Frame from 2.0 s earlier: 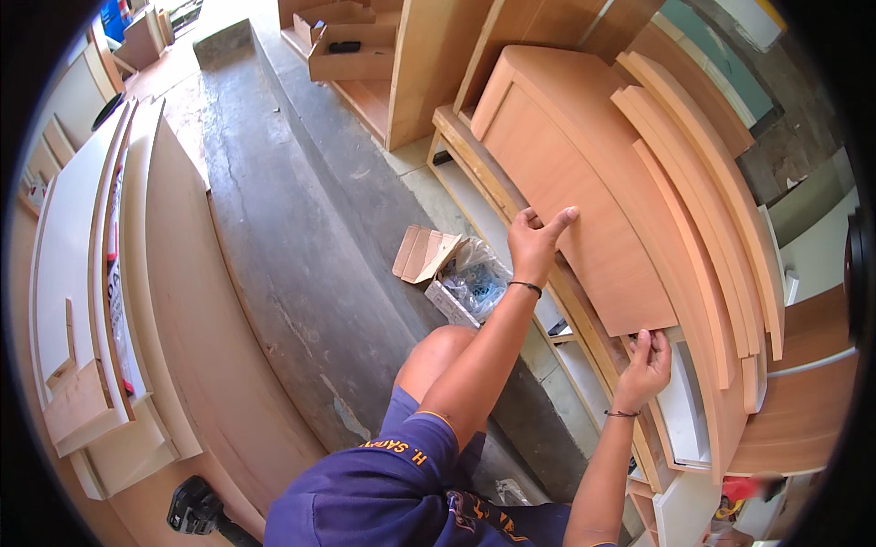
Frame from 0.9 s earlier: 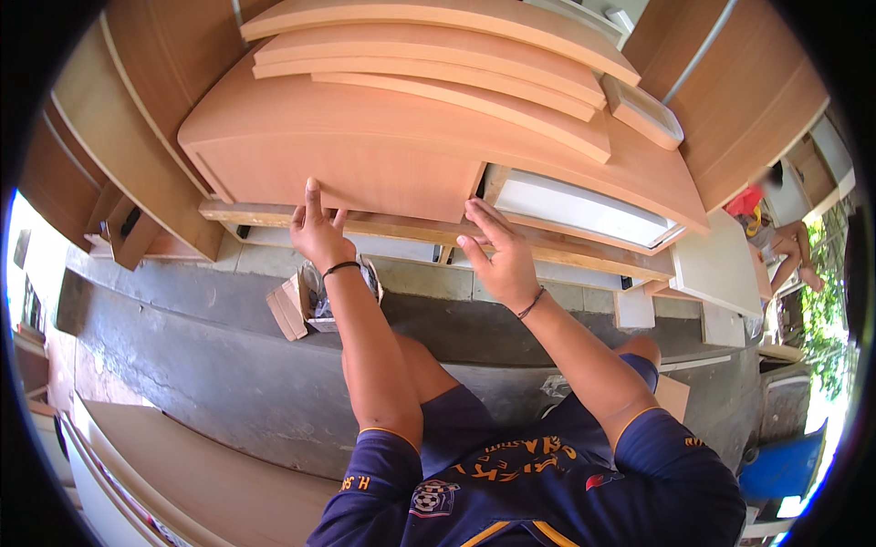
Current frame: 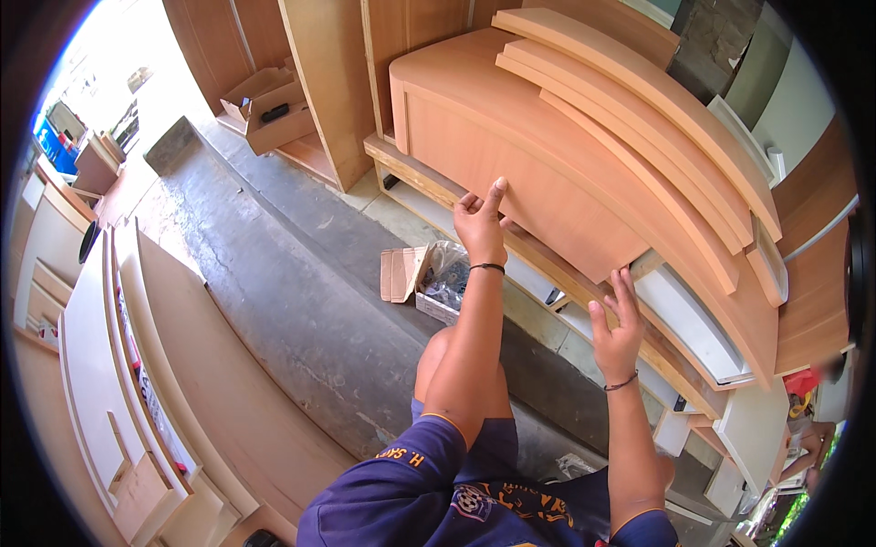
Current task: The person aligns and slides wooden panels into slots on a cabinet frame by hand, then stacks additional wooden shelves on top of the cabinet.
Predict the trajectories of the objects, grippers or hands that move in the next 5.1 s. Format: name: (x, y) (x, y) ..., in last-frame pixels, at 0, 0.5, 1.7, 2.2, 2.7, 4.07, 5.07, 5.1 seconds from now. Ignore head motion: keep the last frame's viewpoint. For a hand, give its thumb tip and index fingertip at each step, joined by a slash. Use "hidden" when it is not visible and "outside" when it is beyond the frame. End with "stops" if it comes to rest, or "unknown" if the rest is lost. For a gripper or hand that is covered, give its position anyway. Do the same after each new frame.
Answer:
short wood-veneer panel: (513, 185) (513, 182) (465, 244) (447, 290) (450, 287) (431, 326) (474, 405) (474, 404)
long wooden shelf board: (657, 103) (657, 103) (657, 103) (661, 103) (662, 80) (630, 90) stops
left hand: (499, 180)/(477, 193) (496, 181)/(479, 191) (421, 231)/(455, 226) (442, 252)/(466, 255) (447, 251)/(469, 249) (440, 297)/(463, 288) (441, 399)/(443, 405) (441, 399)/(444, 405)
right hand: (596, 302)/(614, 270) (593, 302)/(613, 270) (571, 376)/(598, 333) (740, 249)/(758, 197) (782, 215)/(775, 174) (714, 239)/(721, 215) (748, 225)/(746, 210) (749, 224)/(747, 213)

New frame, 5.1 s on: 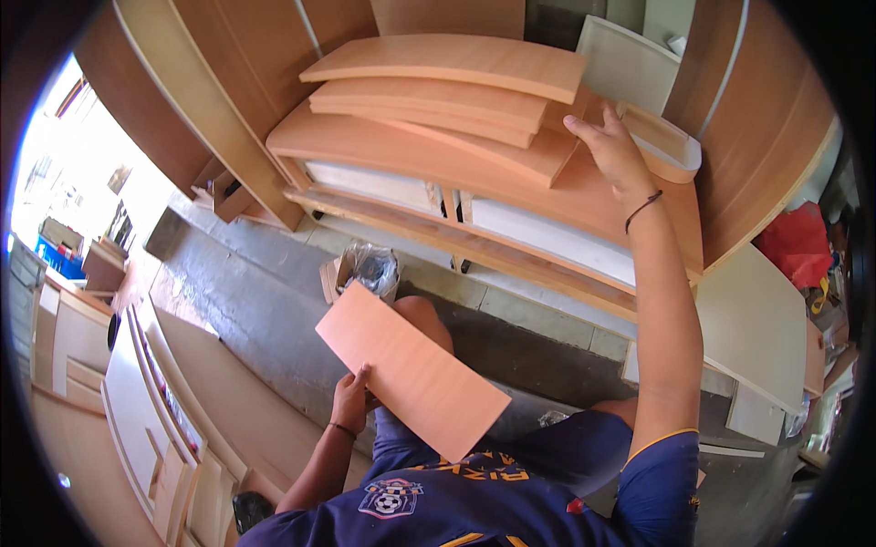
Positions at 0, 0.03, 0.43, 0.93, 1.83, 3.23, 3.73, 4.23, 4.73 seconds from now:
short wood-veneer panel: (413, 372) (413, 371) (411, 370) (430, 373) (430, 395) (409, 401) stops
long wood-veneer panel: (486, 150) (486, 150) (486, 150) (486, 150) (486, 150) (486, 150) (504, 156) (530, 164) (478, 173)
long wooden shelf board: (445, 62) (445, 62) (453, 60) (446, 70) (440, 79) (449, 75) (456, 71) (477, 51) (467, 74)
stack of wooden shelf boards: (431, 105) (431, 105) (432, 105) (427, 116) (411, 132) (406, 119) (406, 114) (396, 96) (429, 120)
left hand: (364, 364)/(373, 371) (364, 364)/(374, 371) (360, 362)/(368, 365) (367, 369)/(370, 379) (364, 409)/(376, 418) (360, 258)/(309, 215) (427, 156)/(453, 125) (474, 126)/(482, 106) (421, 154)/(427, 133)
right hand: (567, 113)/(593, 103) (570, 111)/(598, 104) (534, 100)/(548, 107) (462, 142)/(532, 114) (451, 185)/(497, 136) (514, 143)/(555, 91) (509, 175)/(507, 146) (539, 189)/(530, 163) (486, 199)/(479, 168)

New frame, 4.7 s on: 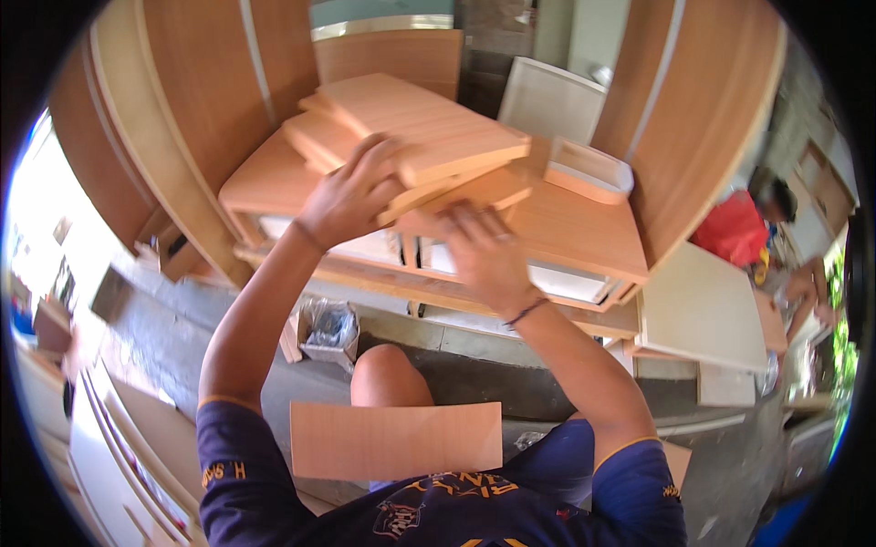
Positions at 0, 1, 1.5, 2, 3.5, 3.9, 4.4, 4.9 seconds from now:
long wood-veneer panel: (438, 219) (472, 228) (454, 243) (453, 248) (485, 351) (482, 371) (490, 381) (456, 370)
long wooden shelf board: (418, 123) (405, 131) (411, 120) (420, 117) (422, 109) (429, 112) (441, 114) (441, 114)
stack of wooden shelf boards: (390, 171) (381, 187) (397, 182) (405, 170) (400, 146) (410, 149) stops
left hand: (388, 204)/(395, 184) (396, 233)/(377, 209) (394, 208)/(370, 187) (413, 208)/(405, 175) (469, 198)/(481, 161) (465, 194)/(483, 166) (357, 375)/(336, 353) (446, 409)/(436, 363)
right hand: (453, 242)/(445, 214) (492, 184)/(496, 168) (457, 269)/(472, 213) (472, 293)/(469, 261) (608, 428)/(618, 415) (609, 443)/(622, 436) (612, 416)/(619, 401) (581, 417)/(582, 399)

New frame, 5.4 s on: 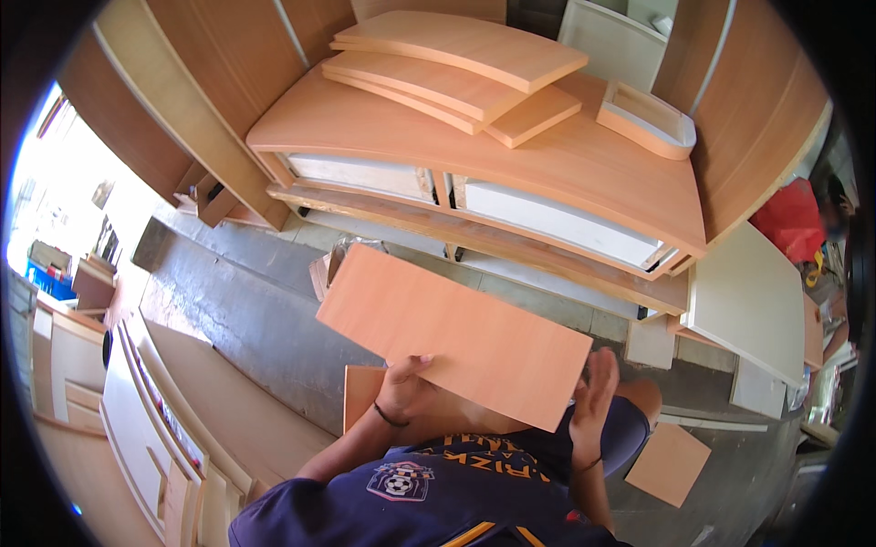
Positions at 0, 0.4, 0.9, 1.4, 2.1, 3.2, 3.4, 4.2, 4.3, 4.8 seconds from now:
short wood-veneer panel: (431, 410) (431, 410) (453, 402) (457, 401) (467, 396) (463, 397) (461, 394) (428, 400) (427, 396) (439, 408)
long wood-veneer panel: (454, 335) (490, 323) (579, 274) (578, 236) (562, 245) (565, 231) (571, 232) (555, 231) (548, 235) (562, 229)
left hand: (426, 359)/(440, 335) (452, 375)/(464, 336) (465, 365)/(458, 338) (445, 379)/(425, 365) (436, 382)/(419, 363) (422, 374)/(405, 366) (418, 373)/(402, 364) (390, 397)/(373, 376) (389, 399)/(369, 378) (346, 417)/(348, 430)
right hand: (584, 378)/(607, 352) (616, 375)/(613, 350) (678, 344)/(679, 327) (687, 291)/(685, 277) (663, 274)/(676, 267) (637, 258)/(666, 259) (637, 257)/(666, 259) (633, 254)/(658, 255) (641, 259)/(664, 258) (659, 262)/(676, 260)

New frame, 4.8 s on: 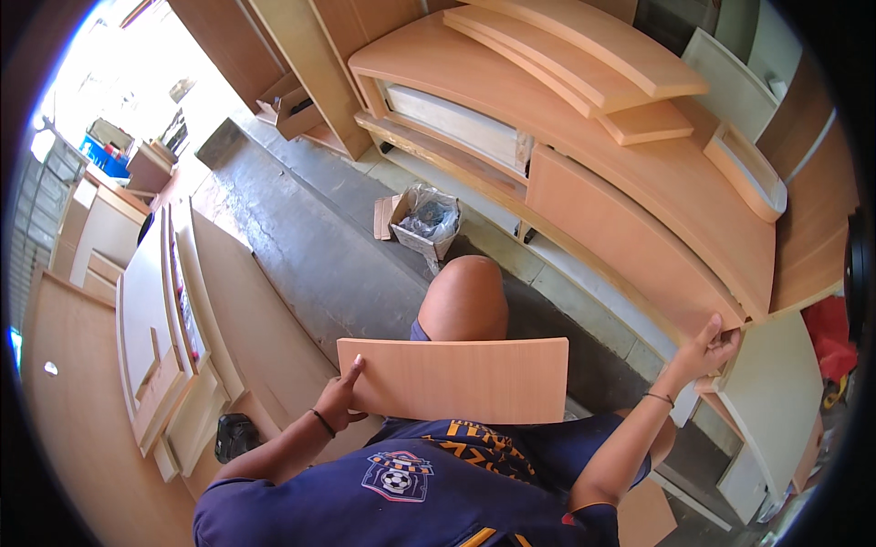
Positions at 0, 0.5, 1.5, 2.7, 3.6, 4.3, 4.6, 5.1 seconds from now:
short wood-veneer panel: (454, 380) (444, 390) (399, 365) (392, 241) (460, 140) (468, 136) (459, 131) (449, 133)
left hand: (361, 357)/(357, 371) (324, 317)/(354, 311) (308, 281)/(347, 282) (338, 220)/(355, 200) (432, 105)/(431, 113) (437, 102)/(421, 112) (443, 99)/(417, 106) (536, 164)/(472, 140)
right hand: (716, 315)/(730, 321) (719, 317)/(732, 321) (719, 320)/(735, 324) (718, 313)/(734, 319) (722, 311)/(735, 315) (722, 315)/(735, 315) (721, 319)/(738, 320) (729, 329)/(738, 330)

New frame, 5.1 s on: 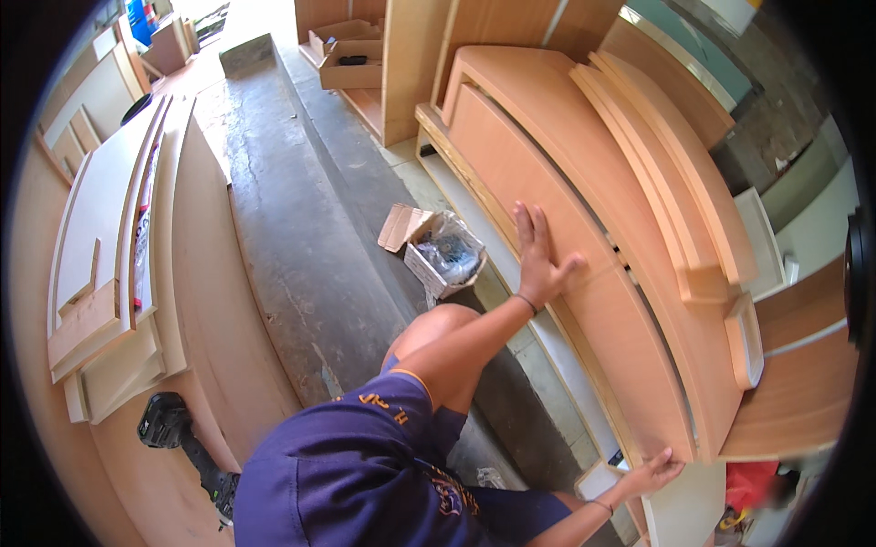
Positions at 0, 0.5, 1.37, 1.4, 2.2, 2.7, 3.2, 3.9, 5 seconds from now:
long wood-veneer panel: (637, 356) (659, 397) (621, 380) (616, 378) (650, 391) (631, 380) (627, 367) (643, 384) (676, 388)
left hand: (584, 258)/(536, 204) (594, 295)/(550, 215) (566, 298)/(527, 216) (562, 295)/(521, 214) unknown
right hand: (672, 452)/(677, 454) (677, 460)/(688, 465) (664, 460)/(668, 459) (662, 458)/(667, 457) (636, 439)/(649, 437) (639, 437)/(644, 437) (645, 454)/(649, 453) (652, 462)/(656, 460) (666, 463)/(669, 458)

